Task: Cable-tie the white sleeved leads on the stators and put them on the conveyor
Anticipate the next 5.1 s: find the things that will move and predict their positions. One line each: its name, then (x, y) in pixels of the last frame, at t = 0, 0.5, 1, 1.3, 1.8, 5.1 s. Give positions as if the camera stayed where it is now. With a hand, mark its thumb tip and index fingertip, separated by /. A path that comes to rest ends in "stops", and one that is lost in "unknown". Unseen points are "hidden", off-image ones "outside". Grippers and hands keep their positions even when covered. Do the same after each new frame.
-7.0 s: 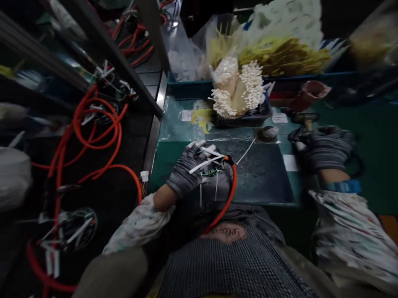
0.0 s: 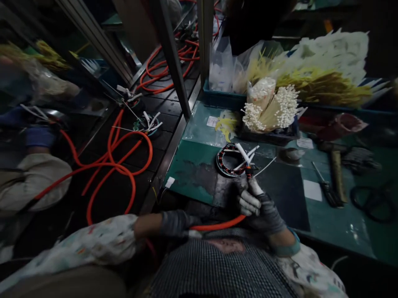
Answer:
stator with white sleeved leads and orange cable: (233, 160) (232, 160) (233, 159) (237, 160) (219, 170) (215, 168)
right hand: (250, 179)/(243, 190) (251, 180)/(246, 192) (256, 178)/(251, 181) (255, 177)/(256, 163) (228, 174)/(222, 178) (249, 158)/(239, 162)

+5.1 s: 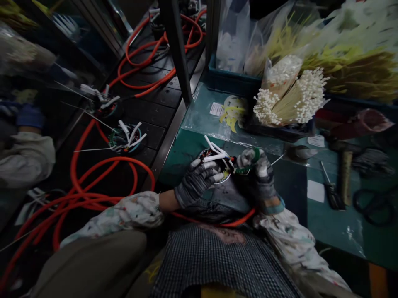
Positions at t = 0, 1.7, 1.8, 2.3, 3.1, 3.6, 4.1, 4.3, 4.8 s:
stator with white sleeved leads and orange cable: (216, 164) (215, 168) (214, 168) (224, 172) (230, 178) (225, 172) (229, 172) (229, 173) (230, 175)
black-handled screwdriver: (331, 190) (331, 190) (331, 190) (331, 190) (331, 190) (331, 190) (331, 185) (315, 199) (245, 191)
left hand: (212, 179)/(221, 175) (208, 183)/(209, 152) (207, 185)/(208, 153) (213, 184)/(215, 155) (228, 194)/(226, 161) (225, 185)/(222, 156) (225, 184)/(223, 156) (226, 186)/(224, 158) (226, 185)/(223, 161)
right hand: (257, 158)/(244, 160) (208, 188)/(201, 180) (207, 187)/(201, 180) (225, 182)/(228, 166) (223, 188)/(235, 164) (244, 188)/(240, 175) (325, 193)/(325, 182) (307, 205)/(295, 190) (246, 200)/(232, 194)

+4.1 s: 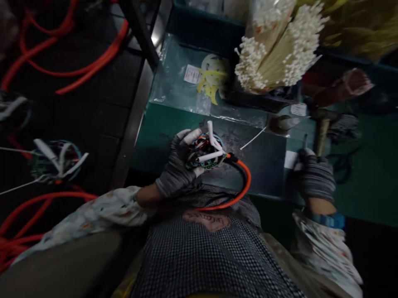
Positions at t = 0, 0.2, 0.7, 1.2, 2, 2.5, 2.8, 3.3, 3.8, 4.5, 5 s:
stator with white sleeved leads and orange cable: (207, 151) (207, 153) (208, 155) (209, 157) (211, 156) (211, 156) (212, 156) (215, 149) (220, 151) (225, 154) (227, 154)
black-handled screwdriver: (304, 154) (290, 170) (224, 171) (223, 173) (221, 174) (223, 175) (221, 177) (307, 161) (300, 160) stops
left hand: (205, 165)/(199, 134) (205, 167)/(200, 137) (205, 166)/(199, 140) (205, 165)/(199, 140) (206, 167)/(203, 141) (204, 166)/(203, 142) (206, 164)/(202, 141) (211, 163)/(212, 131) (208, 164)/(213, 131) (211, 160)/(220, 134) (213, 161)/(223, 137)
right hand: (298, 162)/(299, 152) (282, 176)/(273, 163) (225, 179)/(212, 175) (224, 178)/(211, 175) (225, 180)/(209, 176) (226, 179)/(210, 175) (221, 181)/(208, 179) (301, 162)/(298, 152) (223, 164)/(222, 156) (222, 170)/(221, 159) (224, 170)/(222, 163)

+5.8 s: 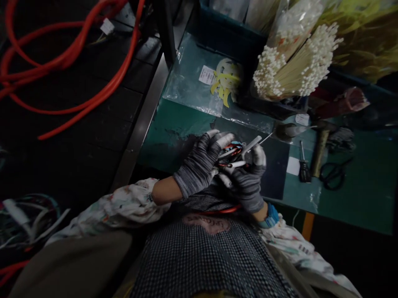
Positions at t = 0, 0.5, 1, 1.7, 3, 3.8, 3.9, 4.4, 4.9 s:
stator with white sleeved leads and orange cable: (232, 156) (228, 155) (230, 152) (233, 151) (207, 137) (208, 139) stops
white cable tie: hidden hidden hidden hidden hidden (234, 154) (228, 159) (215, 142) (217, 152)
left hand: (219, 165)/(231, 138) (218, 164)/(229, 138) (217, 162)/(231, 135) (217, 164)/(233, 137) (207, 155)/(209, 152) (211, 160)/(213, 152) (212, 158)/(210, 151) (213, 157)/(214, 152) (214, 158)/(215, 152)
right hand: (219, 173)/(222, 163) (215, 163)/(244, 144) (227, 164)/(236, 141) (220, 163)/(223, 146) (246, 122)/(244, 115) (271, 144)/(265, 143) (263, 161)/(256, 161) (211, 145)/(210, 141) (216, 149)/(216, 147)

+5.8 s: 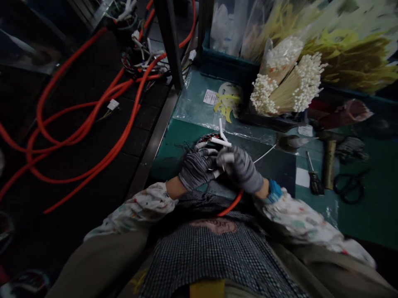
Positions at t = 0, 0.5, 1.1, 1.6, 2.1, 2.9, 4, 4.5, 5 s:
stator with white sleeved leads and orange cable: (210, 155) (212, 152) (210, 152) (210, 149) (209, 151) (207, 154) (204, 152) (204, 153) (187, 162)
white cable tie: (221, 165) (226, 156) (230, 148) (230, 145) (231, 142) (232, 146) (235, 148) (220, 163) (206, 179)
white cable tie: hidden hidden hidden (222, 166) (215, 179) (206, 161) (202, 162) (193, 160) (180, 189)
small glue bottle with nozzle: (294, 142) (294, 142) (294, 142) (294, 142) (294, 142) (294, 142) (294, 142) (241, 164) (197, 183)
left hand: (221, 169)/(220, 164) (199, 163)/(205, 164) (205, 164)/(204, 161) (209, 169)/(206, 161) (207, 170)/(207, 162) (204, 169)/(204, 164) (199, 171)/(198, 169) (204, 148)/(206, 139) (181, 156)/(186, 142)
right hand: (216, 162)/(213, 166) (214, 147)/(208, 137) (246, 86)/(245, 85) (247, 164)/(247, 164) (236, 193)/(220, 195) (209, 155)/(204, 155) (204, 153)/(198, 154) unknown

